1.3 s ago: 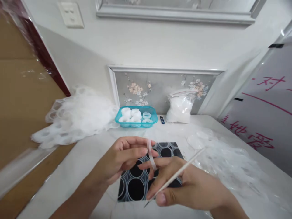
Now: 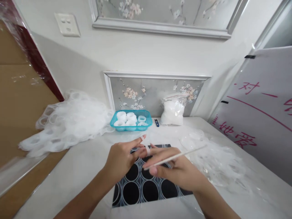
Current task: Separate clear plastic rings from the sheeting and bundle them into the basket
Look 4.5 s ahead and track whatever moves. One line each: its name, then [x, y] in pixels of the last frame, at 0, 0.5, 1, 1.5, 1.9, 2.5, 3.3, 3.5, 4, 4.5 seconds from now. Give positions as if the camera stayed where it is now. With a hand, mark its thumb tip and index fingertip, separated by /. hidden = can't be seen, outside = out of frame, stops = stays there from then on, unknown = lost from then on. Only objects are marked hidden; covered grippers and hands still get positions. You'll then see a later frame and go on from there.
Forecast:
white tweezers: [174, 158] [183, 156] [188, 161] [177, 157] [177, 167] [168, 170] [176, 159] [174, 168] [172, 172] [172, 172]
small bunch of clear plastic rings: [146, 148] [140, 115] [145, 121] [145, 123] hidden hidden hidden hidden hidden hidden
thick stack of clear plastic rings: [142, 124] [142, 124] [144, 123] [145, 122] [146, 122] [146, 122] [141, 138] [138, 157] [128, 180] [121, 171]
left hand: [145, 147]/[146, 140] [144, 120]/[141, 115] [146, 123]/[144, 121] [143, 123]/[141, 121] [144, 124]/[142, 122] [143, 124]/[141, 122] [136, 129]/[142, 126] [135, 147]/[144, 147] [133, 161]/[141, 158] [130, 151]/[130, 152]
right hand: [148, 171]/[141, 168] [169, 155]/[164, 158] [172, 161]/[169, 162] [168, 162]/[166, 161] [169, 168]/[174, 181] [169, 180]/[181, 194] [173, 161]/[183, 177] [171, 163]/[179, 176] [128, 179]/[136, 180] [115, 198]/[118, 195]

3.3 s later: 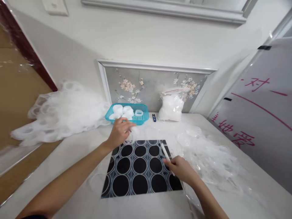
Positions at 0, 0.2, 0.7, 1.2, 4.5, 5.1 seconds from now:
white tweezers: [167, 157] [164, 166] [161, 170] stops
thick stack of clear plastic rings: [130, 135] [122, 156] [107, 181] [102, 171] hidden [136, 120]
left hand: [127, 124]/[135, 121] [123, 144]/[133, 144] [115, 161]/[126, 157] [116, 149]/[117, 149] [92, 152]/[95, 140] [92, 153]/[96, 142]
right hand: [164, 158]/[173, 174] [162, 161]/[169, 173] [107, 181]/[119, 181] [91, 201]/[97, 196] unknown

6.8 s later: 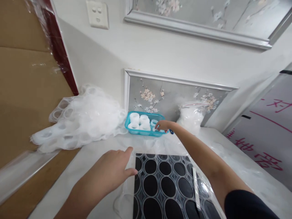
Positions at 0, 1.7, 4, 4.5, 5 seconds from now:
white tweezers: [196, 190] [250, 177] outside outside outside
thick stack of clear plastic rings: [157, 130] [161, 125] [159, 128] stops
clear plastic sheet of die-cut rings: [168, 186] [168, 186] [168, 186] [168, 186] [174, 185]
left hand: [134, 168]/[132, 156] [168, 125]/[165, 122] unknown
right hand: [158, 130]/[155, 129] [220, 167]/[224, 180] [221, 206]/[217, 216] [225, 211]/[221, 218] [251, 209]/outside

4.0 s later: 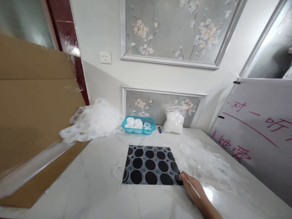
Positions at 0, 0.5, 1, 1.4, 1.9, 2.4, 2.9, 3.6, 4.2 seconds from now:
white tweezers: [192, 186] [194, 190] [197, 172] [207, 132] [211, 119] [166, 126] hidden hidden hidden
clear plastic sheet of die-cut rings: [150, 164] [150, 164] [153, 163] [156, 137] [160, 159] [151, 159] [155, 162] [152, 160] [151, 156]
right hand: [182, 173]/[182, 183] [183, 175]/[183, 184] [191, 166]/[193, 177] [208, 124]/[207, 137] [205, 108]/[207, 119] [165, 122]/[164, 126] [169, 133]/[169, 138] [178, 141]/[175, 138] [169, 136]/[171, 132]

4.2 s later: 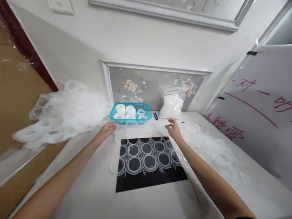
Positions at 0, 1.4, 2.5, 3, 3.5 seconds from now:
white tweezers: hidden [132, 147] [148, 148] [156, 127] [160, 147]
left hand: [116, 128]/[114, 125] [122, 174]/[126, 166] [132, 183]/[133, 164] [132, 194]/[132, 165] [154, 182]/[148, 161]
right hand: [167, 125]/[168, 120] [123, 155]/[124, 157] [136, 153]/[135, 157] [148, 135]/[143, 136] [149, 150]/[148, 155]

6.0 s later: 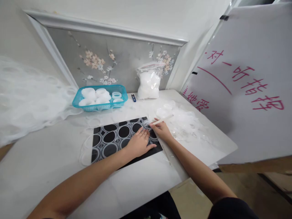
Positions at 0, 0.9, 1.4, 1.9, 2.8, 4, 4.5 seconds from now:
white tweezers: [161, 120] [180, 100] [152, 115] [153, 108] [114, 138] [114, 142] [122, 116]
clear plastic sheet of die-cut rings: [123, 133] [123, 133] [123, 139] [122, 139] [125, 135] stops
left hand: [157, 145]/[151, 133] [152, 148]/[151, 133] [92, 133]/[86, 135] [87, 132]/[87, 138] [104, 174]/[100, 172] [106, 175]/[101, 173] [105, 172]/[104, 164]
right hand: [150, 124]/[150, 128] [172, 101]/[171, 102] [146, 114]/[146, 117] [146, 109]/[145, 109] [101, 152]/[103, 153] [103, 154]/[104, 156] [112, 124]/[109, 127]

